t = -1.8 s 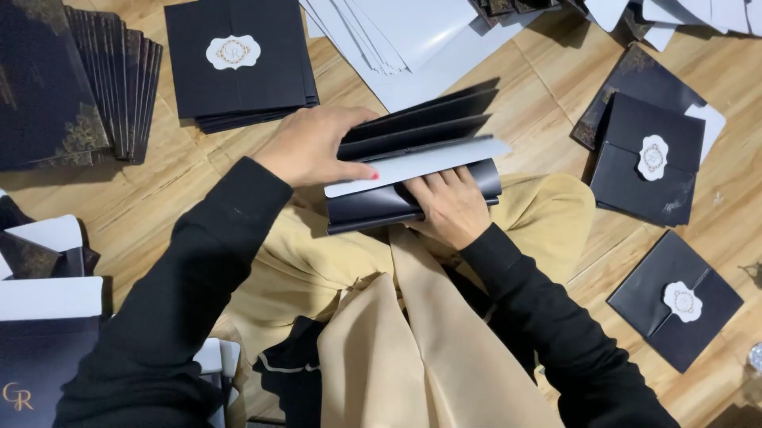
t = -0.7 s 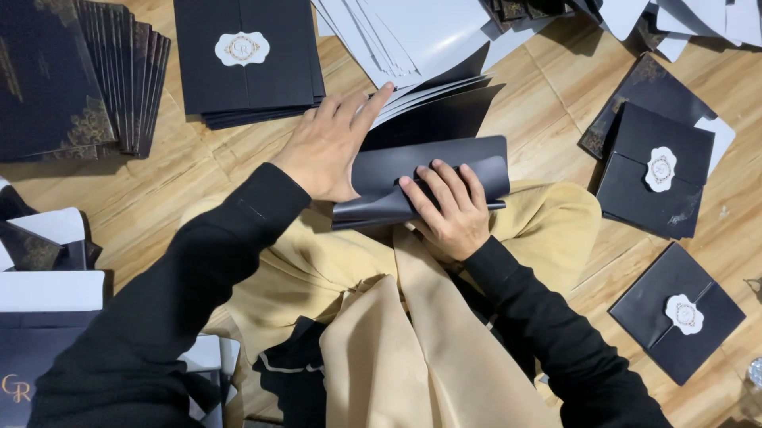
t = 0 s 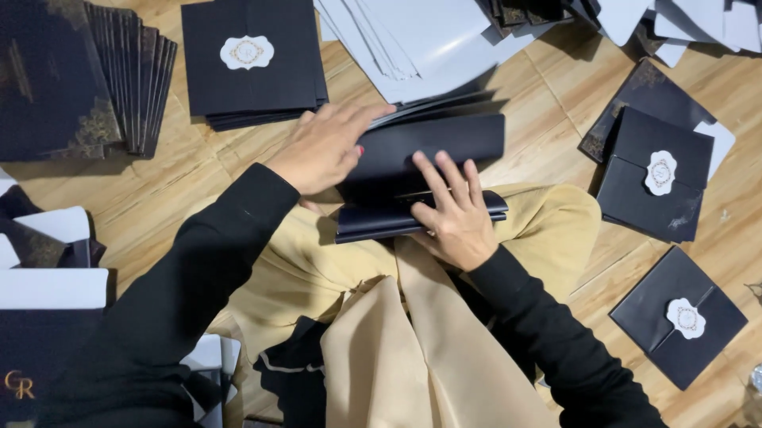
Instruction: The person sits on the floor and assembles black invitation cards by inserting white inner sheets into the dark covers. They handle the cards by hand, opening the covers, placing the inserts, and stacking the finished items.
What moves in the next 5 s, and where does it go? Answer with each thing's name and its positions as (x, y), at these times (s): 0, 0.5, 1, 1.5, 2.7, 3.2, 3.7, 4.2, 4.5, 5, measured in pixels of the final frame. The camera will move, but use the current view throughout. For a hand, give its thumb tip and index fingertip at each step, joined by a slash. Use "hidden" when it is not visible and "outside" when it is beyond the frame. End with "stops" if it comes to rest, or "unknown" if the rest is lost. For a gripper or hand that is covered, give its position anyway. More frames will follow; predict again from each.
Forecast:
stack of dark invitation envelopes: (419, 169) (420, 179) (423, 195) (418, 180) (413, 165) (422, 160) (420, 161) (459, 157) (377, 108) outside
left hand: (361, 149)/(390, 107) (372, 119)/(376, 122) (382, 158)/(392, 159) (371, 143)/(384, 152) (357, 106)/(360, 114) (377, 206)/(383, 138) (381, 195)/(346, 147) (393, 189)/(374, 149) (294, 136)/(281, 133) outside
right hand: (407, 226)/(419, 209) (419, 242)/(424, 231) (418, 250)/(413, 192) (420, 238)/(411, 197) (416, 234)/(408, 188) (394, 204)/(400, 132) (447, 175)/(482, 122) (487, 175)/(513, 127) (410, 43)/outside (306, 24)/outside

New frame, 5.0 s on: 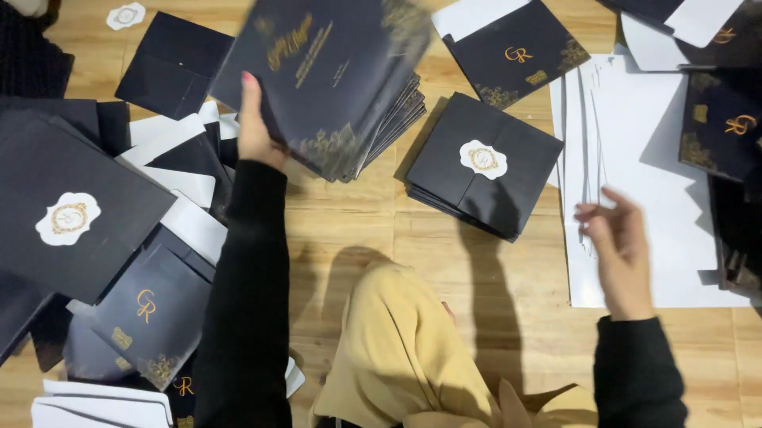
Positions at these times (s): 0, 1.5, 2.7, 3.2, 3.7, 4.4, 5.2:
stack of dark invitation envelopes: (321, 74) (319, 161) stops
dark monogrammed envelopes with white flaps: (152, 295) (152, 295) (152, 295) (152, 295) (152, 295) (192, 276) (222, 420)
bunch of dark envelopes with white flaps: (101, 408) (101, 408) (101, 408) (101, 408) (101, 408) (101, 408) outside
left hand: (248, 74)/(278, 70) (123, 224)/(88, 219) (352, 163)/(360, 158) (46, 255)/(3, 292) (120, 280)/(59, 309) (61, 421)/(9, 407) outside
right hand: (596, 220)/(603, 194) (535, 357)/(547, 334) (505, 391)/(514, 371) (505, 378)/(515, 365) (509, 378)/(517, 368) (246, 298)/(269, 293) (302, 410)/(295, 389)

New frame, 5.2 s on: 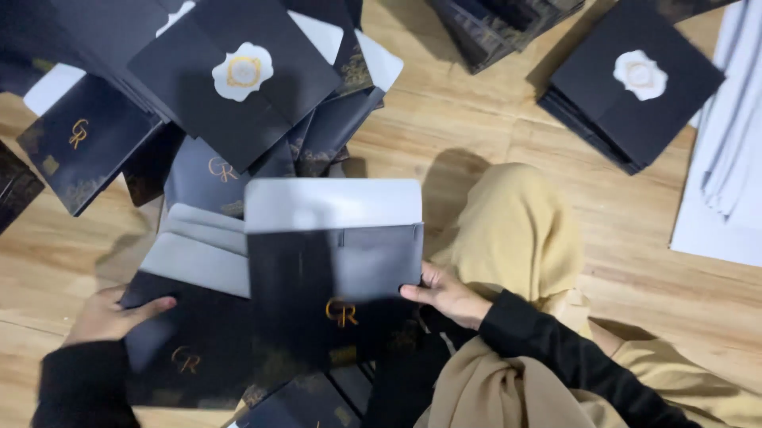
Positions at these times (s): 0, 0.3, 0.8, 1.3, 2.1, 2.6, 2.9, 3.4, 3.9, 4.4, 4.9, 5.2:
dark monogrammed envelopes with white flaps: (336, 276) (350, 238) (720, 252) outside (611, 233) (625, 216) (634, 243) (625, 261) (603, 339) (595, 340) (604, 355) (604, 330)
bunch of dark envelopes with white flaps: (190, 315) (193, 243) hidden hidden hidden hidden hidden hidden hidden hidden hidden hidden
small pile of dark monogrammed envelopes: (304, 404) (304, 404) (304, 404) (304, 404) (304, 404) (307, 427) outside (179, 347) (542, 197) (610, 263) (482, 177) (586, 257)
left hand: (171, 298)/(155, 292) (199, 262)/(190, 265) (556, 238)/(547, 208) (692, 208)/(728, 119) (521, 237)/(478, 185) (302, 384)/(260, 338) (276, 406)/(252, 368) outside/(274, 418) (514, 303)/(514, 262) (615, 227)/(625, 170) (607, 236)/(607, 216) (622, 240)/(629, 211)
right hand: (401, 287)/(392, 268) (449, 260)/(440, 234) outside outside (634, 262)/(656, 243) (678, 242)/(714, 267) (664, 274)/(692, 250) (635, 283)/(667, 255) (617, 344)/(678, 321) (623, 355)/(668, 322) (609, 357)/(682, 312) (621, 342)/(651, 315)

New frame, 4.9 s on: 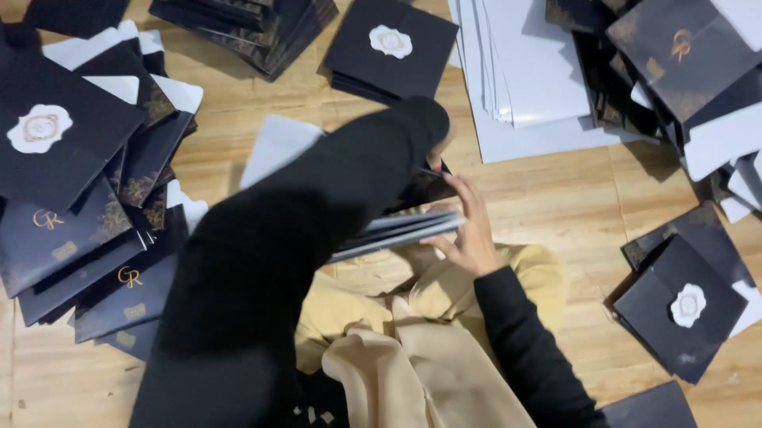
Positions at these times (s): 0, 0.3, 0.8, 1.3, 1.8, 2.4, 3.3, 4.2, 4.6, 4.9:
dark monogrammed envelopes with white flaps: (393, 233) (395, 217) (389, 234) (385, 242) (378, 243) (369, 255) (415, 201) (419, 183) (426, 213) (431, 226)
small pile of dark monogrammed envelopes: (298, 149) (402, 179) (343, 177) (301, 198) hidden hidden hidden hidden hidden hidden
dark envelope with gold lettering: hidden hidden hidden hidden (382, 156) (339, 151) (323, 141) (323, 141) (323, 141) (330, 141)
left hand: (431, 166)/(429, 153) (432, 162)/(431, 139) (363, 136)/(355, 133) (309, 180)/(305, 158) (391, 144)/(392, 124) (319, 209)/(340, 191) (312, 179)/(284, 158) (372, 195)/(328, 168) (374, 248)/(352, 229) (300, 169)/(264, 163)
right hand: (415, 241)/(440, 179) (423, 226)/(437, 196) (431, 235)/(448, 191) (427, 238)/(430, 205) (426, 246)/(430, 213) (430, 256)/(436, 229) (457, 214)/(464, 198) (451, 201)/(472, 183) (452, 242)/(460, 216) (453, 242)/(466, 220)

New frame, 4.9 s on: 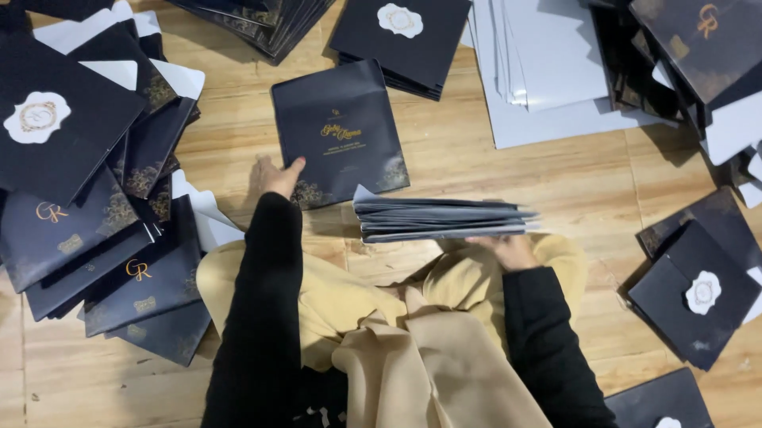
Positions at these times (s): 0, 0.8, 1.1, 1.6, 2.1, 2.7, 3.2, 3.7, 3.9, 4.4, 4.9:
dark monogrammed envelopes with white flaps: (443, 219) (454, 166) (488, 144) (415, 166) (417, 196) (412, 155) (338, 147) (401, 179) (407, 177) (406, 171) (407, 171)
dark envelope with gold lettering: (341, 133) (313, 116) (311, 129) (398, 195) hidden hidden hidden hidden hidden hidden hidden
left hand: (307, 161)/(269, 155) (310, 145)/(293, 138) (319, 179)/(309, 159) (424, 257)/(423, 208) (375, 226)/(352, 182) (469, 265)/(403, 207) (346, 209)/(317, 195) (352, 211)/(349, 176) (362, 177)/(339, 134) (306, 165)/(322, 147) (349, 151)/(330, 128)
right hand: (467, 236)/(479, 213) (479, 198)/(494, 186) (493, 179)/(528, 169) (428, 216)/(457, 186) (442, 239)/(468, 199) (399, 236)/(431, 207) (400, 183)/(435, 129) (446, 204)/(456, 170) (436, 210)/(450, 197) (473, 195)/(488, 175) (421, 218)/(443, 178)

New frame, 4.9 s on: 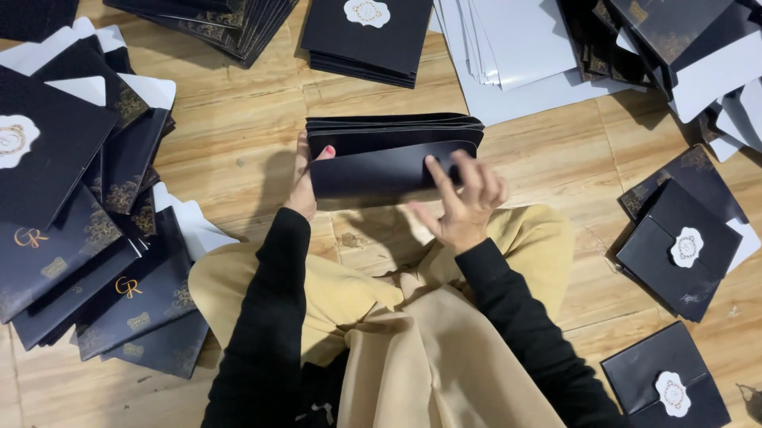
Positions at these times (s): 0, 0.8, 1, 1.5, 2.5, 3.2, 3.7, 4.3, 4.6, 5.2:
dark monogrammed envelopes with white flaps: (391, 160) (392, 175) (393, 170) (398, 185) (397, 189) (397, 185) (396, 185) (401, 186) stops
left hand: (332, 148)/(310, 127) (311, 164)/(314, 141) (308, 142)/(321, 120) (363, 169)/(363, 143) (358, 171)/(363, 147) (314, 165)/(344, 132) (320, 189)/(330, 137) (311, 195)/(332, 145) (327, 193)/(331, 144) (342, 188)/(341, 149)
right hand: (409, 205)/(426, 163) (388, 222)/(408, 159) (395, 226)/(402, 166) (399, 233)/(400, 182) (401, 235)/(399, 185) (400, 227)/(417, 176) (402, 226)/(422, 171) (400, 228)/(422, 172) (405, 229)/(420, 172) (393, 236)/(405, 170)

